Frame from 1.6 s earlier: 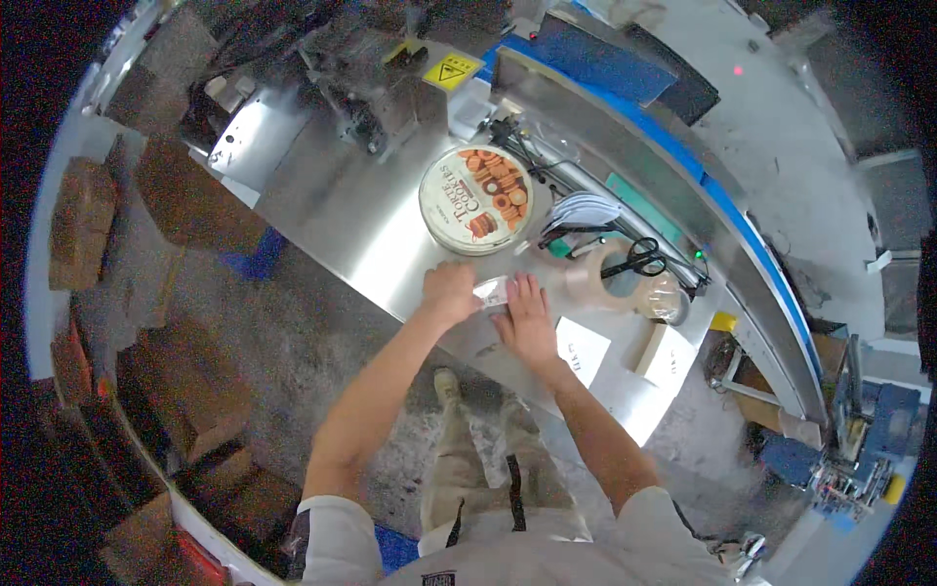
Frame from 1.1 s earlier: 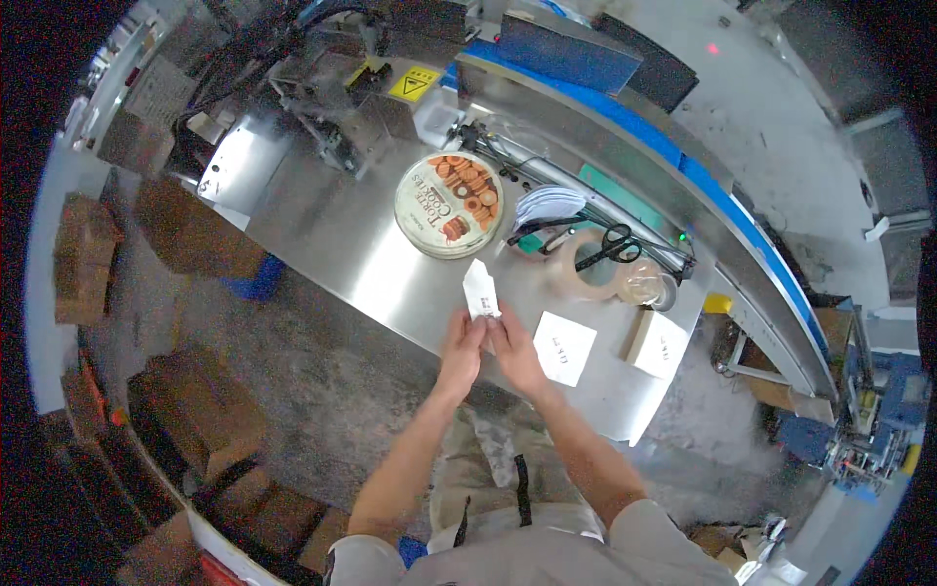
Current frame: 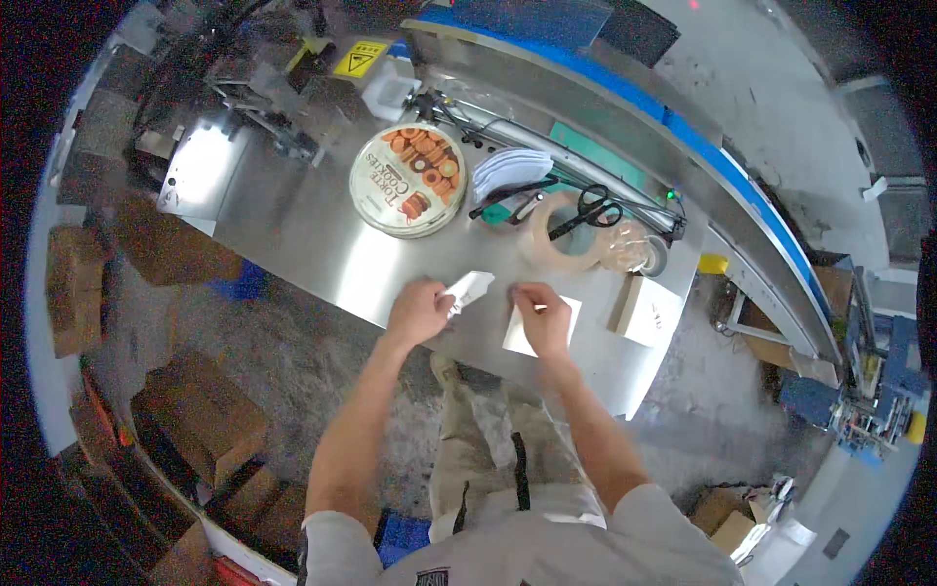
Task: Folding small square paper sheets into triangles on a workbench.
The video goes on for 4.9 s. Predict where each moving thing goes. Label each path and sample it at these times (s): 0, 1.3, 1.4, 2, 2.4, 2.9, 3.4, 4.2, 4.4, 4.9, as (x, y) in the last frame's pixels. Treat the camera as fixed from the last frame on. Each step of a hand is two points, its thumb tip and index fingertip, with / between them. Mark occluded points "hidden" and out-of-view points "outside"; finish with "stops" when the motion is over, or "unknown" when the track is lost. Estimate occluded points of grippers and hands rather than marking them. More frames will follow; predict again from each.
stack of folded white papers: (464, 292) (488, 328) stops
white printed paper sheet: (539, 325) (562, 329) (564, 330) (619, 371) (611, 408) (634, 436) (650, 452) (661, 371) (639, 359) (637, 379)
left hand: (453, 302)/(443, 298) (526, 334)/(514, 314) (531, 332)/(520, 311) (574, 360)/(571, 334) (551, 348)/(551, 293) (578, 413)/(581, 335) (521, 375)/(546, 365) (581, 354)/(580, 347) (575, 340)/(583, 324) (563, 355)/(556, 334)
right hand: (521, 297)/(526, 288) (577, 330)/(583, 322) (578, 332)/(584, 323) (601, 367)/(602, 339) (640, 366)/(668, 296) (623, 376)/(612, 359) (665, 373)/(655, 371) (677, 346)/(659, 288) (609, 354)/(599, 302) (624, 365)/(625, 326)

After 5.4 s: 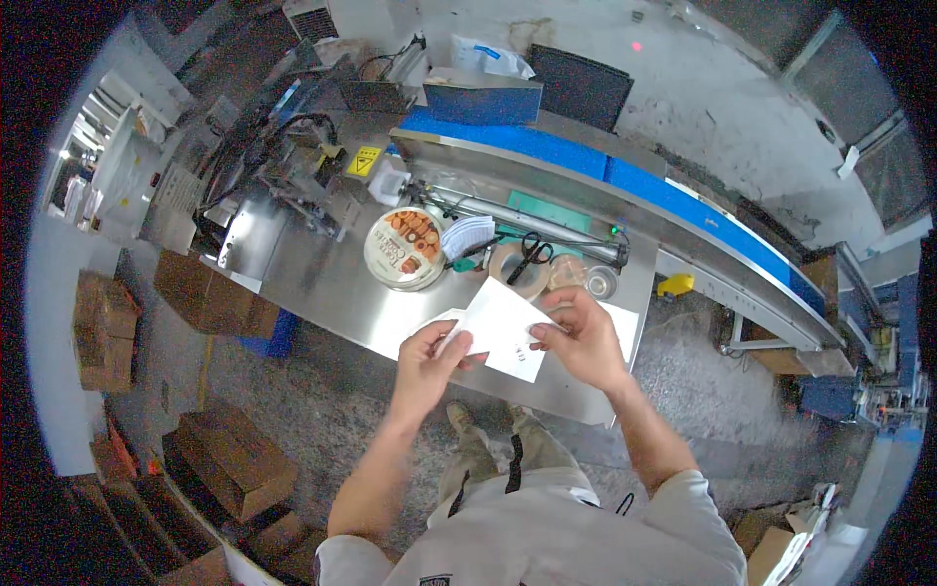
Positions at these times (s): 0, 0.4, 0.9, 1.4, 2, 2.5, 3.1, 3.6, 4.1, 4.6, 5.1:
white printed paper sheet: (496, 318) (502, 347) (501, 364) (496, 374) (526, 402) (520, 335) (492, 373) (496, 389) (441, 326) stops
left hand: (471, 334)/(476, 327) (485, 354)/(494, 345) (478, 360)/(495, 352) (459, 356)/(470, 350) (512, 397)/(504, 394) (497, 360)/(496, 357) (468, 352)/(488, 367) (494, 387)/(489, 385) (436, 333)/(435, 331) (443, 340)/(435, 325) (443, 339)/(437, 323)
right hand: (540, 333)/(548, 308) (533, 354)/(520, 330) (535, 353)/(525, 348) (545, 365)/(536, 369) (534, 397)/(529, 383) (517, 370)/(518, 353) (525, 366)/(513, 359) (504, 382)/(500, 363) (459, 323)/(460, 319) (461, 330)/(457, 321) (463, 331)/(463, 323)

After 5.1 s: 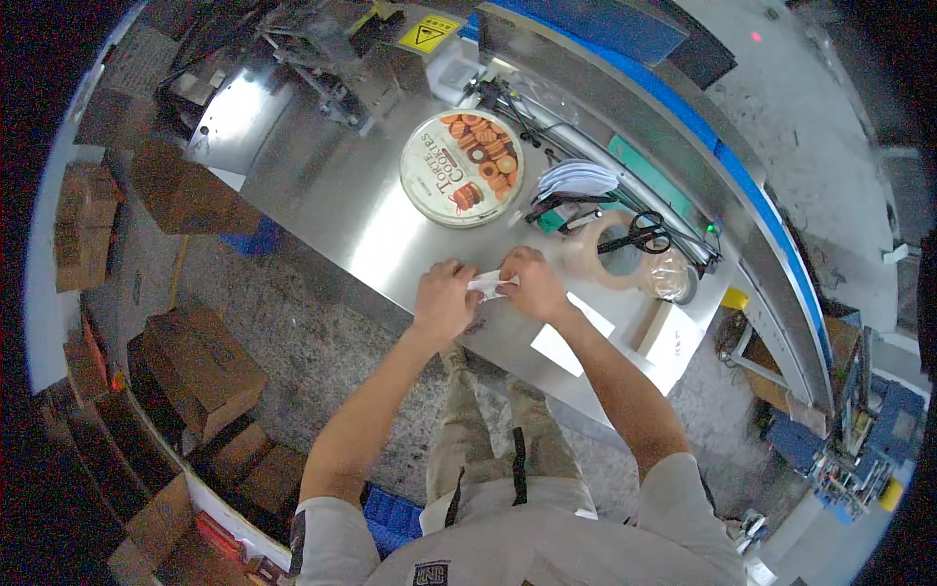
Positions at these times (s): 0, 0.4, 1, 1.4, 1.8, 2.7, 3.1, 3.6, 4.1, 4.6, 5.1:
white printed paper sheet: (578, 330) (578, 330) (578, 330) (578, 330) (578, 330) (570, 334) (576, 333) (581, 379) (580, 405) (589, 431) (595, 462)
left hand: (480, 297)/(476, 274) (476, 291)/(473, 275) (468, 296)/(467, 277) (486, 331)/(472, 286) (486, 336)/(460, 290) (545, 345)/(538, 328) (542, 343)/(537, 340) (562, 360)/(556, 336) (553, 385)/(547, 335) (529, 399)/(544, 381) (541, 395)/(543, 349)
right hand: (507, 290)/(508, 280) (503, 282)/(502, 273) (488, 317)/(483, 280) (491, 329)/(490, 280) (498, 312)/(508, 269) (590, 331)/(603, 320) (594, 337)/(609, 315) (601, 357)/(595, 347) (613, 402)/(608, 381) (642, 402)/(631, 394) (647, 427)/(631, 434)

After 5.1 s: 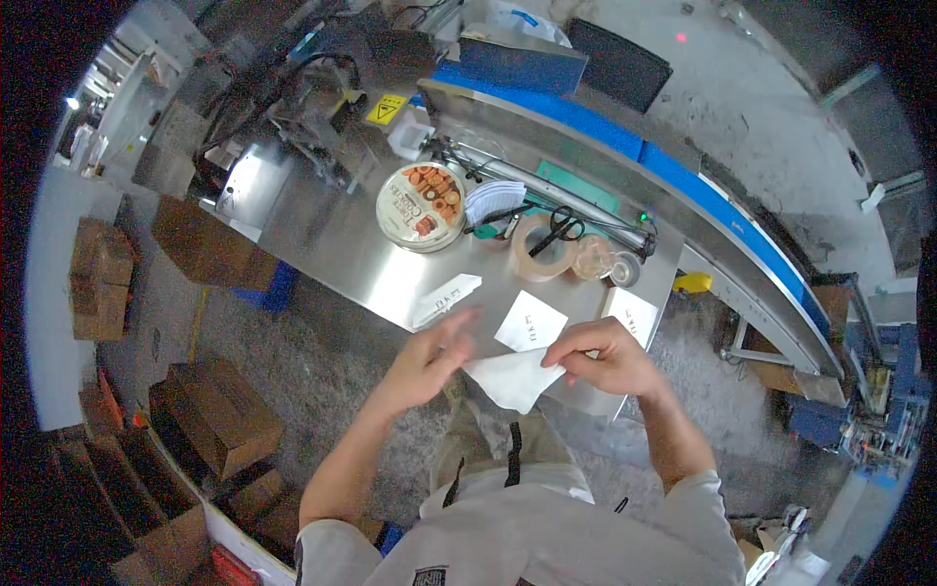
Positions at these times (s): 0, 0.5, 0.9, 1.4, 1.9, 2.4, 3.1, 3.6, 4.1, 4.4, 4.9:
white printed paper sheet: (514, 378) (529, 335) (521, 369) (517, 347) (517, 362) (524, 371) (509, 320) (533, 310) (488, 336) (482, 365) (452, 298)
left hand: (472, 337)/(477, 311) (515, 337)/(520, 337) (512, 342)/(512, 343) (504, 351)/(511, 333) (484, 360)/(495, 356) (515, 368)/(516, 365) (492, 339)/(493, 338) (480, 315)/(486, 316) (486, 337)/(488, 345) (482, 360)/(478, 360) (442, 297)/(439, 297)
right hand: (571, 361)/(553, 364) (552, 338)/(550, 303) (536, 357)/(539, 350) (532, 356)/(527, 341) (557, 355)/(549, 353) (557, 359)/(547, 361) (532, 355)/(530, 334) (536, 329)/(538, 326) (528, 339)/(527, 319) (497, 350)/(497, 346) (467, 285)/(469, 280)

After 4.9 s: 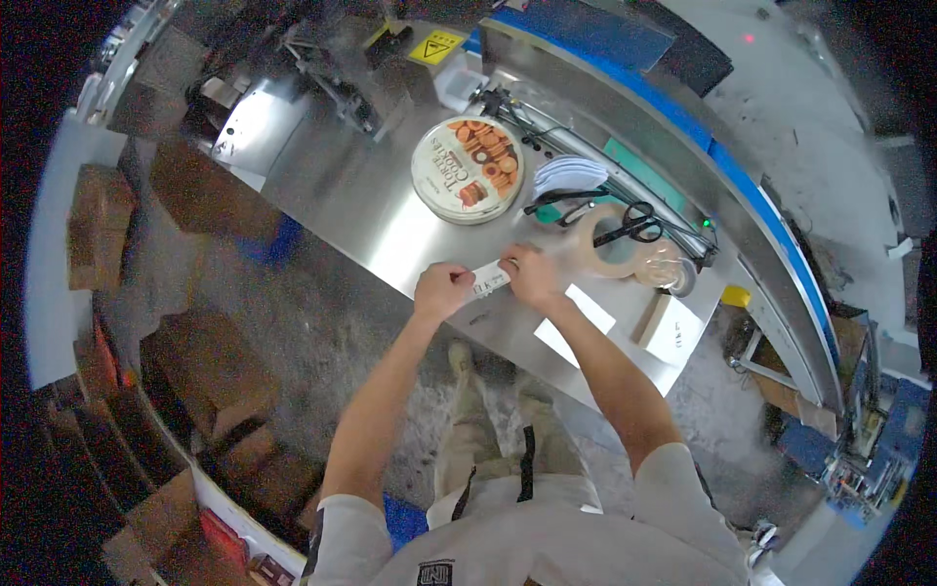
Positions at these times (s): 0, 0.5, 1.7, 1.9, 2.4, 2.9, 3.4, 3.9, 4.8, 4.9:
white printed paper sheet: (580, 321) (580, 321) (580, 321) (580, 321) (572, 328) (574, 332) (574, 318) (563, 324) (595, 404) (602, 397)
white printed paper sheet: hidden hidden hidden hidden hidden hidden hidden (607, 330) (681, 385) (681, 385)
left hand: (475, 277)/(470, 276) (506, 312)/(489, 276) (505, 336)/(472, 289) (497, 333)/(465, 288) (549, 336)/(531, 305) (550, 335)/(543, 342) (561, 341)/(566, 344) (548, 332)/(550, 330) (545, 341)/(546, 314) (555, 362)/(550, 310)
right hand: (506, 266)/(507, 259) (510, 273)/(511, 265) (502, 309)/(512, 260) (515, 305)/(533, 262) (585, 327)/(595, 312) (601, 338)/(607, 325) (573, 355)/(574, 350) (602, 339)/(600, 330) (624, 390)/(612, 371) (627, 388)/(618, 368)

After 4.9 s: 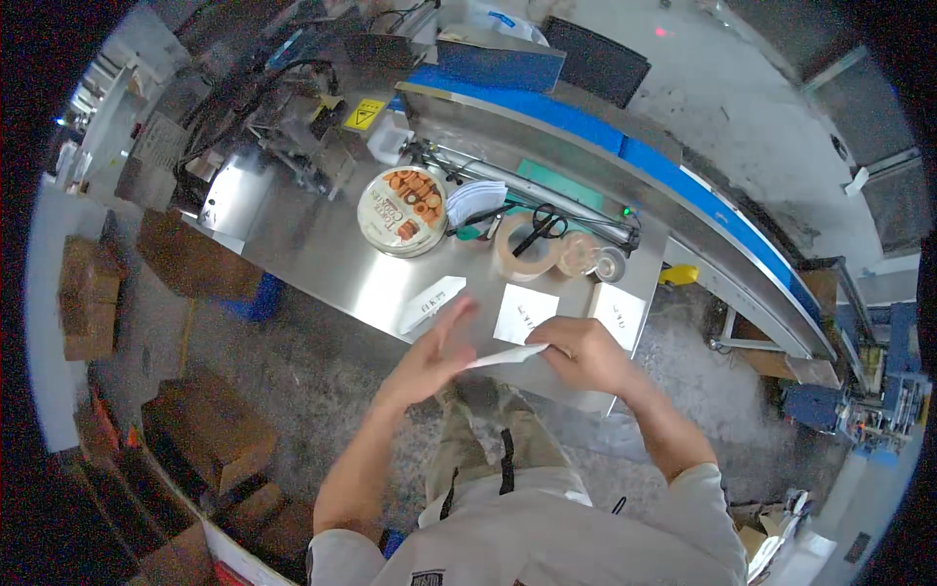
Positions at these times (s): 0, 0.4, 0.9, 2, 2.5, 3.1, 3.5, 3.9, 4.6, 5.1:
white printed paper sheet: (508, 355) (507, 362) (506, 358) (521, 374) (498, 315) (503, 351) (504, 362) (501, 370) (502, 376) (493, 348)
left hand: (480, 344)/(475, 306) (468, 348)/(479, 342) (476, 325)/(483, 320) (519, 370)/(496, 373) (497, 330)/(505, 337) (492, 351)/(496, 343) (472, 366)/(483, 362) (492, 362)/(494, 364) (490, 381)/(489, 375) (478, 352)/(481, 348)
right hand: (550, 358)/(538, 342) (558, 348)/(548, 339) (559, 345)/(544, 346) (536, 326)/(532, 323) (517, 322)/(513, 314) (536, 346)/(529, 336) (543, 346)/(536, 342) (538, 353)/(529, 355) (541, 363)/(535, 357) (507, 345)/(504, 341)

